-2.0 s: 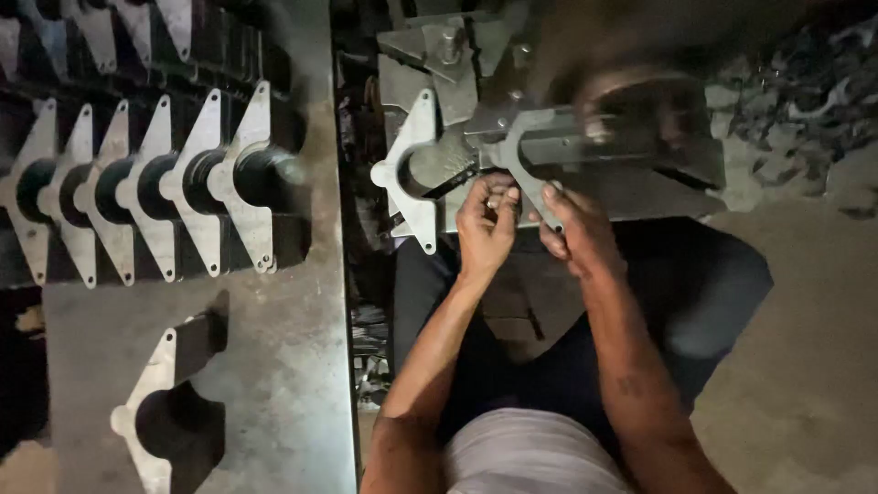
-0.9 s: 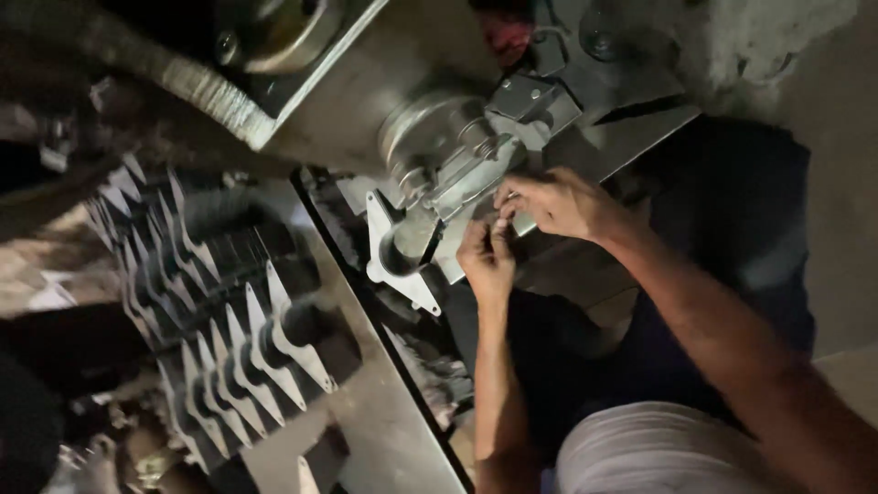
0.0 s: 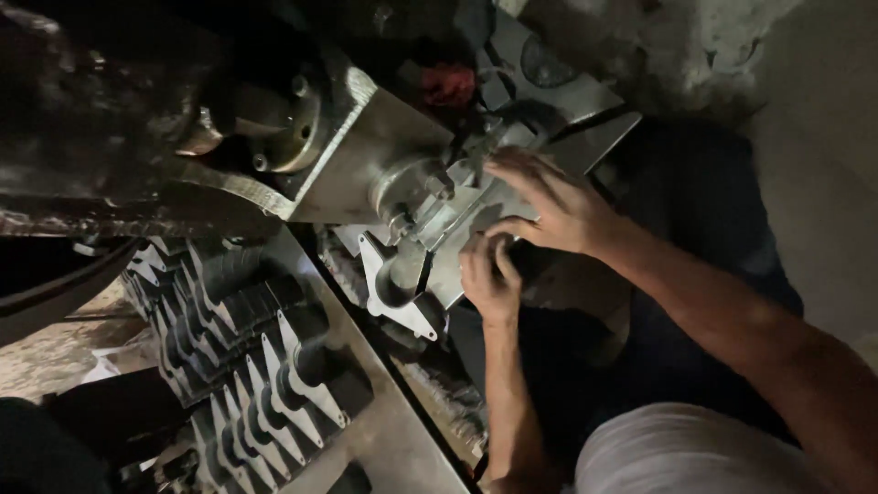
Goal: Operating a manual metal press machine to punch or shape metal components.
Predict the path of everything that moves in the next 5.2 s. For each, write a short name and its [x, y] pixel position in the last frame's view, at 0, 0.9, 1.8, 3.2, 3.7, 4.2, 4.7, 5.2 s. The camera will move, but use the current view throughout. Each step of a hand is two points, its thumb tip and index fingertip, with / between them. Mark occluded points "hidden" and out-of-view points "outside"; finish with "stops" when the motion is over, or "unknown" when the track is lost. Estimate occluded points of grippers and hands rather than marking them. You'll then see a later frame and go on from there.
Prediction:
flat metal yoke bracket: [473, 167] [476, 182] [492, 186] hidden hidden hidden hidden hidden
flat metal yoke bracket: [381, 299] [381, 299] [381, 299] [444, 250] [428, 272] [447, 251] [455, 202] [463, 165]
left hand: [498, 241]/[488, 232] [465, 231]/[457, 232] [451, 238]/[437, 237] [475, 256]/[476, 252] [490, 256]/[453, 257] [442, 234]/[445, 227] [481, 233]/[478, 221] [480, 236]/[480, 228]
right hand: [491, 231]/[489, 171] [517, 173]/[515, 161] [518, 167]/[531, 144] [514, 233]/[523, 259] [543, 203]/[511, 251] [521, 235]/[499, 220] [510, 257]/[491, 259] [496, 227]/[482, 219]

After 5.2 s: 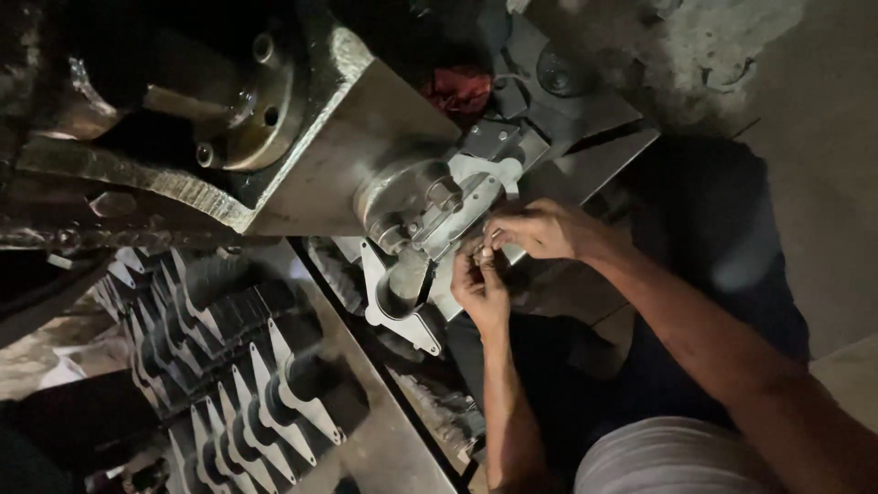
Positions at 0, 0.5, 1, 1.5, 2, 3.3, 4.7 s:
flat metal yoke bracket: [469, 176] [470, 177] [465, 205] [462, 212] [458, 193] [463, 201] hidden
flat metal yoke bracket: [381, 310] [381, 310] [381, 310] [381, 310] [381, 310] [384, 301] [455, 264]
left hand: [485, 247]/[484, 239] [484, 246]/[484, 239] [493, 246]/[495, 217] [465, 240]/[454, 235] [466, 248]/[451, 253] [392, 291]/[380, 315] [468, 279]/[482, 285]
right hand: [502, 238]/[488, 230] [502, 231]/[486, 231] [504, 221]/[500, 184] [507, 223]/[496, 195] [515, 189]/[507, 173] [518, 186]/[529, 165] [504, 255]/[514, 274]

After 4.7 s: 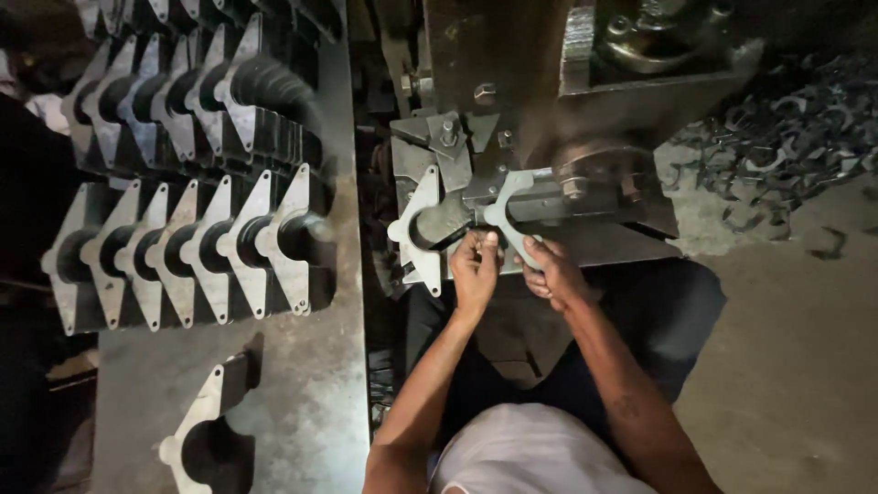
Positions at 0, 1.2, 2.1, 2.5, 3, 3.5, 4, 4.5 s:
flat metal yoke bracket: [502, 213] [525, 202] [565, 176] [582, 178] [550, 181] [556, 189] [556, 199] [635, 220]
left hand: [493, 234]/[494, 249] [498, 216]/[497, 211] [530, 246]/[531, 238] [548, 213]/[572, 186] [506, 229]/[485, 214] [510, 224]/[506, 218] [509, 220]/[501, 215] [387, 219]/[368, 231]
right hand: [530, 237]/[521, 259] [541, 249]/[533, 250] [540, 218]/[540, 199] [570, 226]/[582, 206] [571, 216]/[571, 201] [586, 215]/[578, 197] [575, 209]/[578, 199] [649, 175]/[639, 175]

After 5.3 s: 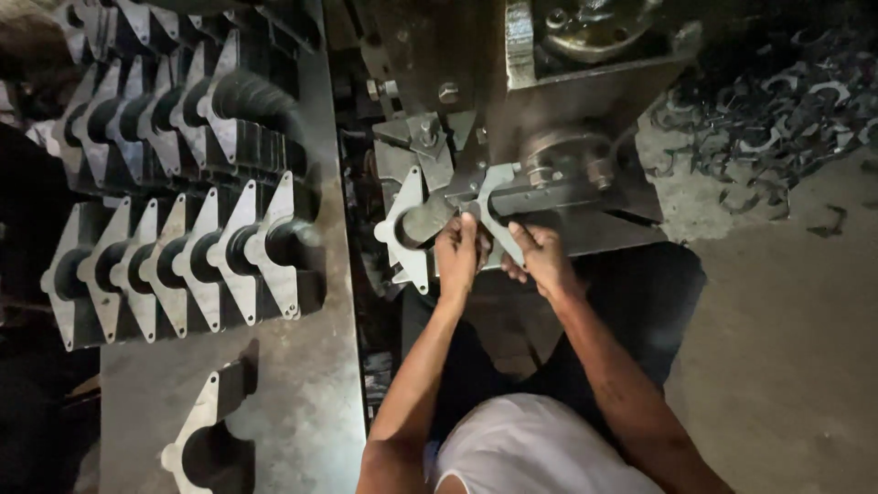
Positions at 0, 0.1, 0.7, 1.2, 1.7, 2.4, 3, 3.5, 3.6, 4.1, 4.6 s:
flat metal yoke bracket: [487, 207] [484, 206] [494, 211] [496, 237] [517, 176] [555, 181] [532, 174] [534, 181] [530, 182] [523, 194] [659, 139]
flat metal yoke bracket: [392, 231] [392, 231] [392, 231] [392, 231] [392, 231] [392, 231] [392, 231] [392, 231] [392, 231] [392, 231] [367, 212]
left hand: [466, 214]/[480, 236] [462, 223]/[475, 244] [497, 249]/[481, 229] [467, 227]/[468, 221] [487, 233]/[490, 225] [504, 243]/[512, 228] [490, 215]/[471, 192] [482, 214]/[475, 210] [479, 214]/[471, 215] [480, 217]/[468, 216] [358, 208]/[347, 220]
right hand: [513, 224]/[506, 244] [514, 223]/[505, 243] [584, 203]/[537, 222] [564, 231]/[542, 225] [526, 217]/[514, 211] [539, 219]/[580, 157] [556, 213]/[555, 192] [552, 206]/[553, 195] [551, 204]/[547, 198] [545, 203]/[546, 199] [671, 146]/[647, 154]

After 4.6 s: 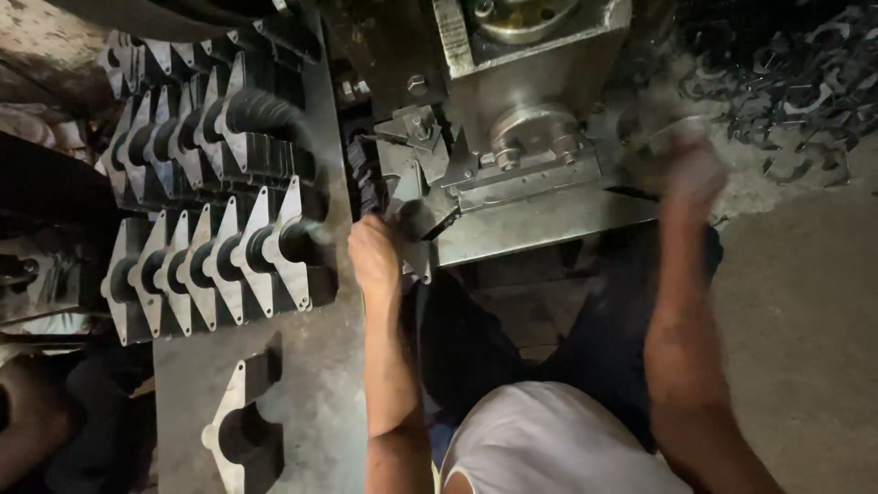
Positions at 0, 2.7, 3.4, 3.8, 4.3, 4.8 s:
flat metal yoke bracket: [397, 220] [537, 229] [529, 250] [524, 227] [538, 189] [568, 164]
left hand: [390, 218]/[381, 229] [519, 259]/[531, 241] [503, 241]/[495, 242] [496, 232]/[497, 214] [513, 241]/[513, 234] [512, 246]/[522, 237]

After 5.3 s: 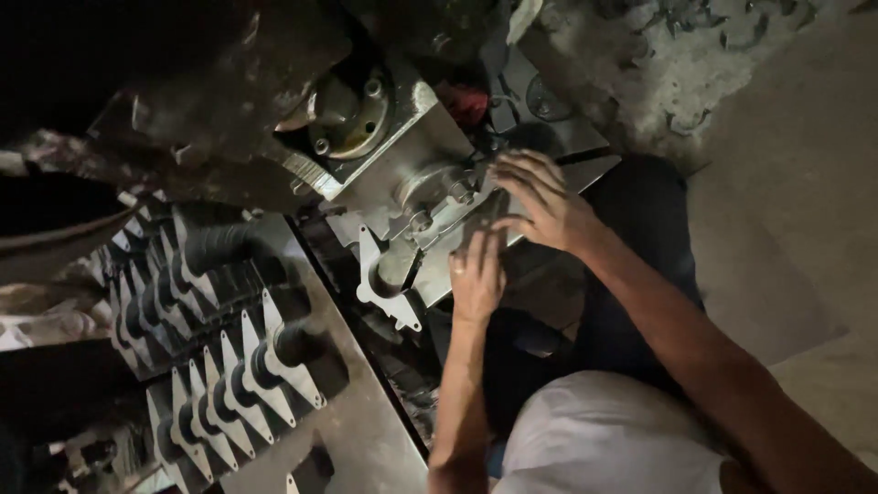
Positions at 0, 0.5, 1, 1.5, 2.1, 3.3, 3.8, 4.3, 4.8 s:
flat metal yoke bracket: [475, 189] [454, 202] [479, 204] [477, 206] [516, 156] hidden hidden hidden hidden
flat metal yoke bracket: [370, 288] [370, 288] [370, 288] [370, 288] [375, 286] [430, 254] [453, 246] [441, 218] [466, 195]
left hand: [489, 250]/[488, 227] [461, 237]/[438, 222] [456, 240]/[447, 242] [457, 239]/[448, 243] [364, 285]/[365, 293] [469, 276]/[468, 280] [450, 245]/[428, 230] [454, 247]/[457, 249] [469, 257]/[473, 256]
right hand: [491, 225]/[496, 174] [499, 217]/[496, 196] [514, 198]/[509, 193] [508, 196]/[508, 186] [522, 174]/[533, 176] [479, 247]/[480, 268] [487, 219]/[478, 222] [474, 257]/[467, 259] [484, 248]/[478, 242]

